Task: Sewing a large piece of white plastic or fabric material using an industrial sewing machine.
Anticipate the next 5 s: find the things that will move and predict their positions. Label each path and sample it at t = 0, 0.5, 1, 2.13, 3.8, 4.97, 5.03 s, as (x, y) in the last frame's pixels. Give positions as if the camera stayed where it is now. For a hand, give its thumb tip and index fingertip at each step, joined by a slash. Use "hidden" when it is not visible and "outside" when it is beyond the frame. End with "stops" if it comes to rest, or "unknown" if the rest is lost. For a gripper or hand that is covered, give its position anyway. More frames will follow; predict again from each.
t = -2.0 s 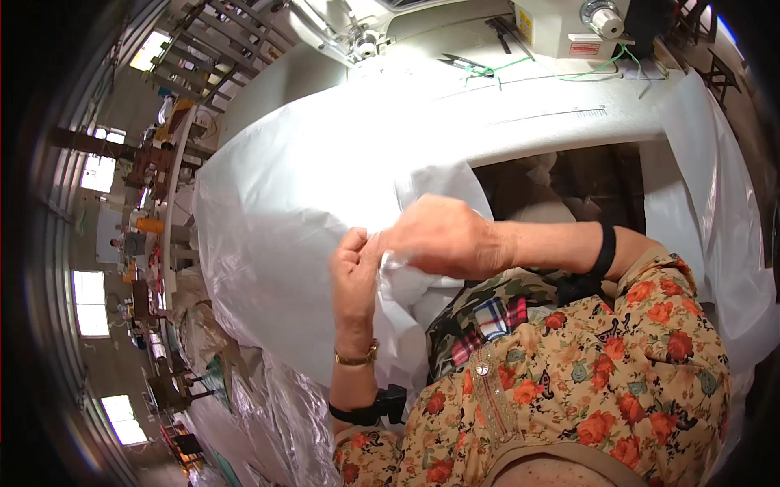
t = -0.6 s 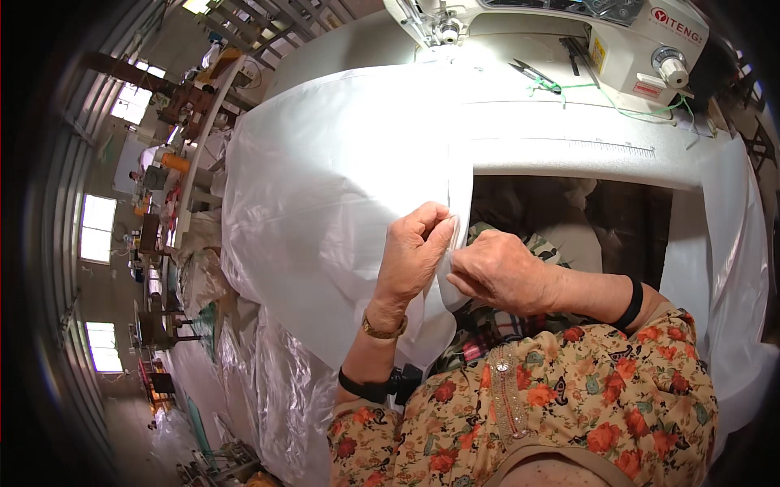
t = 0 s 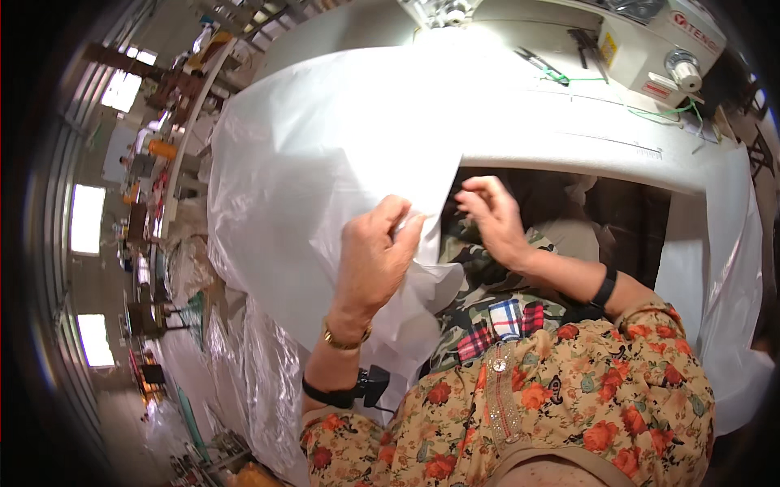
large white plastic-lined woven sheet: (331, 183) (319, 173) (316, 197) (326, 208) (324, 214) (342, 176) (340, 175)
left hand: (416, 217)/(406, 223) (394, 230)/(394, 226) (398, 239)/(395, 239) (400, 254)/(407, 207) (434, 231)/(429, 206) (460, 230)/(459, 209) (459, 229)/(458, 208)
right hand: (454, 204)/(455, 194) (365, 251)/(361, 244) (457, 108)/(447, 99) (448, 70)/(443, 66) (450, 72)/(446, 69) (455, 92)/(458, 79) (455, 91)/(458, 78)

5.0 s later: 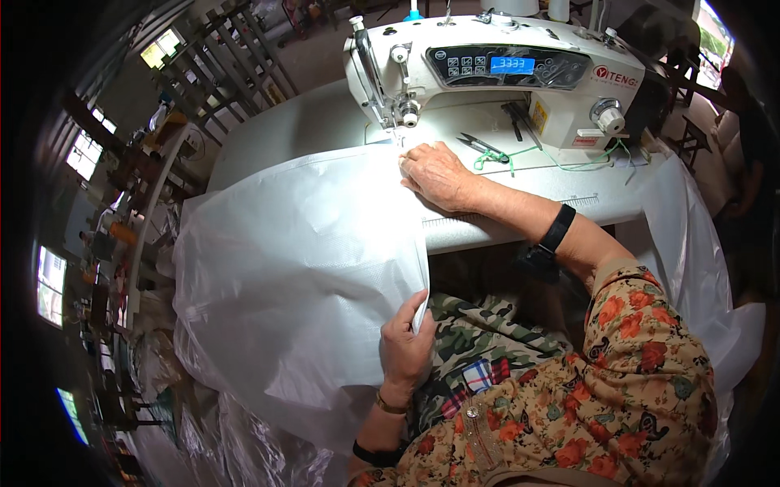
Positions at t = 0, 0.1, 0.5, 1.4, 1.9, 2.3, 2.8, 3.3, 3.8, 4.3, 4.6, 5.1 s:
large white plastic-lined woven sheet: (311, 274) (309, 273) (308, 274) (310, 266) (295, 246) (293, 237) (294, 268) (299, 265) (307, 262) (341, 279) (350, 271) (357, 272)
left hand: (428, 313)/(424, 294) (427, 312)/(423, 293) (427, 289)/(420, 271) (421, 280)/(417, 283) (397, 228)/(392, 234) (387, 181)/(384, 185) (326, 233)/(307, 220) (324, 222)/(307, 206) (324, 220)/(307, 204) (322, 222)/(307, 204) (323, 222)/(309, 205) (421, 302)/(402, 302)
right hand: (406, 182)/(408, 169) (406, 182)/(408, 168) (404, 169)/(411, 164) (438, 263)/(444, 261) (401, 218)/(397, 190) (400, 195)/(393, 178) (404, 174)/(412, 173) (422, 353)/(414, 346) (419, 347)/(409, 338) (494, 380)/(499, 368) (510, 317)/(518, 312) (422, 333)/(432, 321)

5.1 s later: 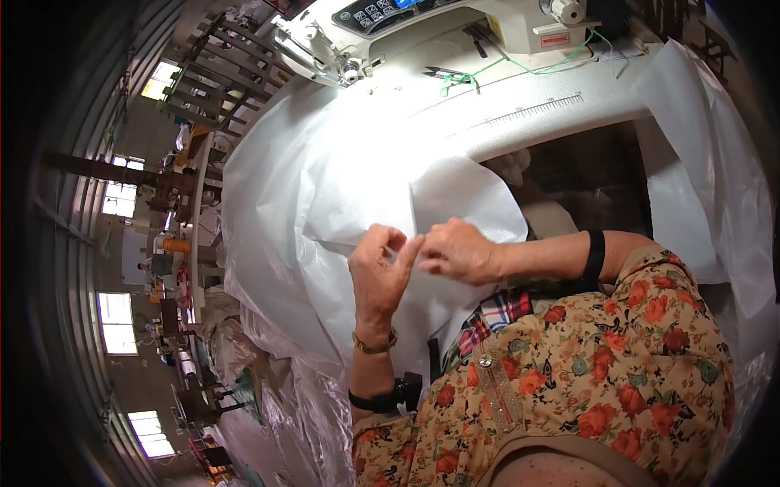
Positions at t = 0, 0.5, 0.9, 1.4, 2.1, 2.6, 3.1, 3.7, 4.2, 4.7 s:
large white plastic-lined woven sheet: (353, 219) (345, 228) (348, 230) (351, 230) (346, 228) (334, 239) (342, 242) (342, 251) (344, 239) (340, 241)
left hand: (413, 237)/(397, 240) (398, 282)/(382, 287) (452, 292)/(414, 285) (426, 302)/(408, 301) (283, 266)/(280, 263) (290, 271)/(277, 281) (279, 262)/(269, 270) (336, 282)/(324, 286) (332, 278)/(325, 275) (422, 279)/(417, 284)
right hand: (433, 269)/(442, 256) (419, 332)/(413, 326) (448, 220)/(446, 228) (424, 340)/(424, 330) (378, 229)/(380, 228) (394, 217)/(388, 200) (455, 310)/(448, 298) (461, 297)/(468, 286) (436, 255)/(440, 259) (444, 285)/(455, 280)

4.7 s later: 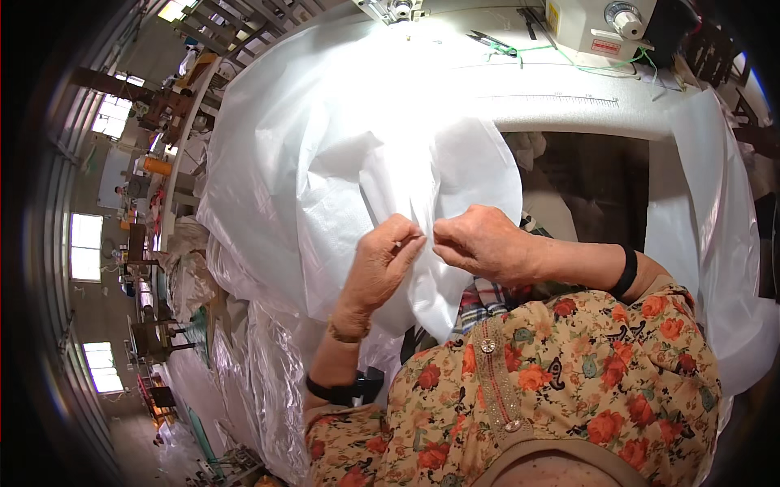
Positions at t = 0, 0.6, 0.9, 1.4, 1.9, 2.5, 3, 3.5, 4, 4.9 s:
large white plastic-lined woven sheet: (341, 177) (346, 177) (350, 171) (343, 166) (326, 182) (328, 173) (309, 148) (295, 179) (294, 204) (290, 207)
left hand: (422, 237)/(416, 242) (413, 236)/(422, 232) (387, 219)/(393, 226) (397, 216)/(399, 217) (429, 216)/(430, 224) (416, 222)/(412, 228) (338, 187)/(336, 189) (384, 240)/(383, 239) (389, 246)/(380, 220) (367, 238)/(365, 219)
right hand: (444, 249)/(456, 247) (432, 276)/(437, 266) (432, 228)/(423, 198) (426, 227)/(416, 214) (484, 219)/(490, 216) (430, 284)/(436, 270) (314, 265)/(313, 258) (417, 235)/(420, 225) (399, 165)/(398, 155) (397, 134)/(396, 117)

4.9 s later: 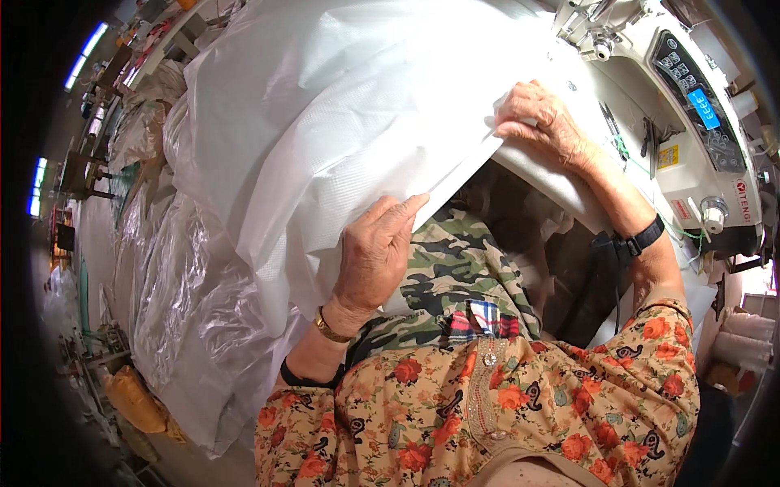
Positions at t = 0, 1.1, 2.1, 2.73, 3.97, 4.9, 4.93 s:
large white plastic-lined woven sheet: (347, 128) (373, 115) (372, 105) (397, 89) (438, 124) (444, 144) (446, 146)
left hand: (411, 216)/(422, 197) (501, 175)/(490, 174) (448, 87)/(447, 71) (417, 40)/(424, 48) (449, 100)/(446, 95) (444, 236)/(445, 208) (454, 230)/(462, 203)
right hand: (497, 137)/(504, 120) (531, 108)/(547, 91) (537, 96)/(539, 86) (449, 244)/(449, 240) (482, 267)/(468, 275) (479, 269)/(488, 267) (479, 271)/(488, 268)

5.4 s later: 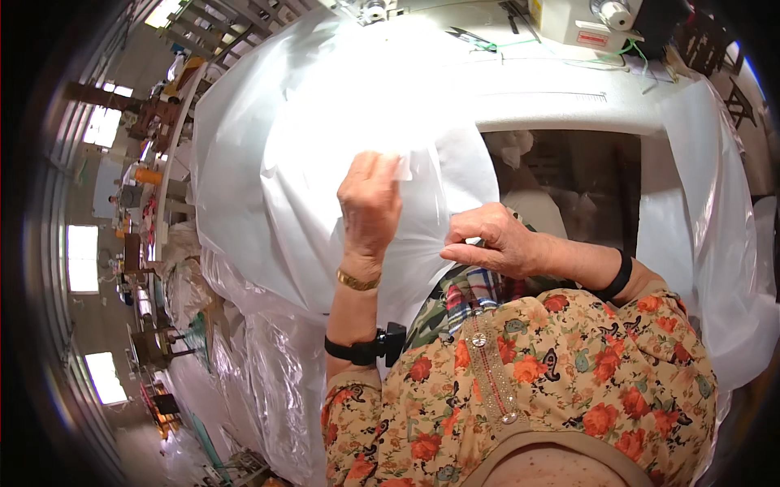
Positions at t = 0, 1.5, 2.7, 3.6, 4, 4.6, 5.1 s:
large white plastic-lined woven sheet: (327, 170) (319, 168) (317, 165) (308, 147) (294, 164) (286, 187) (289, 170)
left hand: (388, 171)/(392, 159) (391, 174)/(401, 184) (396, 176)/(400, 189) (383, 184)/(374, 192) (386, 203)/(389, 203) (396, 215)/(370, 190) (376, 216)/(367, 184)
right hand: (444, 256)/(457, 250) (416, 276)/(424, 267) (414, 266)/(430, 252) (336, 244)/(329, 237) (395, 197)/(392, 188) (397, 204)/(395, 195) (383, 165)/(379, 155)

